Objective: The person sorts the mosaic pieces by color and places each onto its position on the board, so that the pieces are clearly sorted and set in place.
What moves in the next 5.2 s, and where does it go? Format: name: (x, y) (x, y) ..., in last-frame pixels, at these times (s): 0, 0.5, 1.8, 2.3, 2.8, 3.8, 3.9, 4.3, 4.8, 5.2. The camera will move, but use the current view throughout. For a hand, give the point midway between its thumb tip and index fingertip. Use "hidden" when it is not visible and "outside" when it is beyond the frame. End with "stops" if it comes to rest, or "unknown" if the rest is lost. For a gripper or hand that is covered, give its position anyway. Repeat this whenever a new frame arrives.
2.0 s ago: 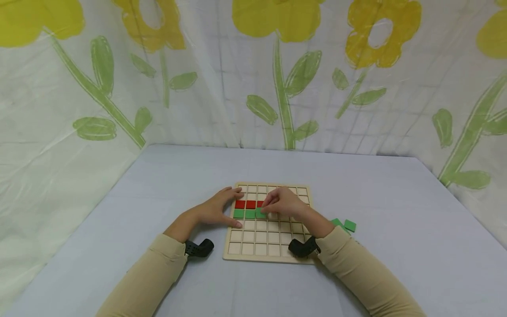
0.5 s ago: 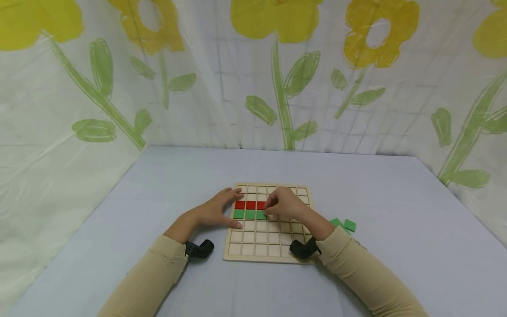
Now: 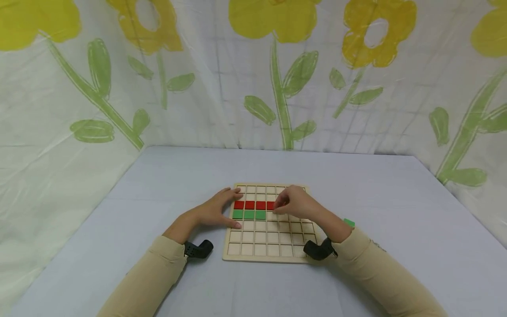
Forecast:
right hand: (271, 213) (292, 224) (338, 234) (348, 225) (352, 221) (349, 224) (349, 224) (349, 222) stops

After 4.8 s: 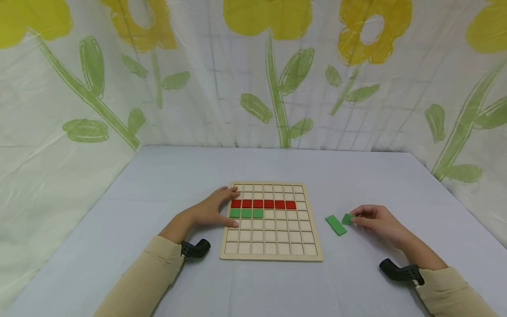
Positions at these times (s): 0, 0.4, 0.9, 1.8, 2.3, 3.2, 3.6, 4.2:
green square tile: (349, 219) (349, 218) (336, 217) (312, 214) (305, 210) (283, 209) (274, 210) (269, 213)
right hand: (348, 218) (349, 217) (338, 219) (312, 212) (303, 208) (281, 207) (273, 208) (267, 211)

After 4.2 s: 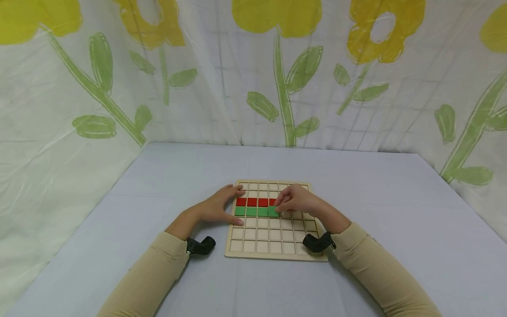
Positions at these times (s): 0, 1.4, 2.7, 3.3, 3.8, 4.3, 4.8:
right hand: (272, 210) (272, 211) (290, 212) (315, 213) (328, 219) (339, 227) (341, 230)

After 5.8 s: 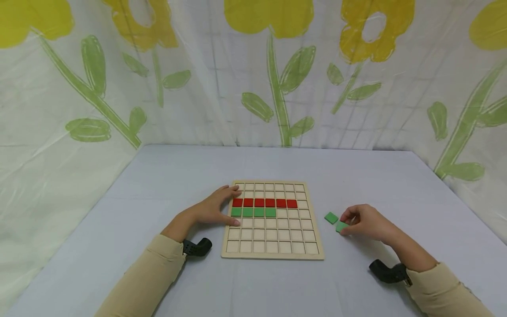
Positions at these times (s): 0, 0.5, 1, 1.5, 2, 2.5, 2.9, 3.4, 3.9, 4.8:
green square tile: (341, 227) (341, 222) (333, 218) (322, 213) (311, 211) (301, 210) (294, 210) (286, 209) (281, 212) (282, 213)
right hand: (337, 229) (336, 223) (328, 218) (317, 213) (306, 210) (297, 208) (289, 207) (281, 206) (279, 209) (279, 212)

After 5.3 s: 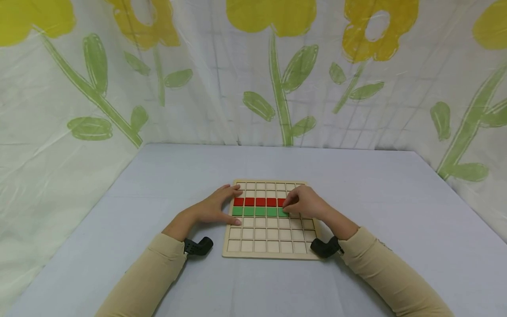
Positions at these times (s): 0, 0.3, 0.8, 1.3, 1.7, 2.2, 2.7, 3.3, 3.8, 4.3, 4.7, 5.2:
green square tile: (333, 220) (333, 220) (333, 220) (333, 220) (333, 220) (333, 220) (333, 218) (333, 219) (333, 219) (331, 216) (326, 212) (317, 207)
right hand: (280, 211) (284, 210) (301, 211) (311, 213) (319, 213) (327, 212) (330, 217) (330, 221) (330, 220) (329, 218) (324, 214) (313, 209)

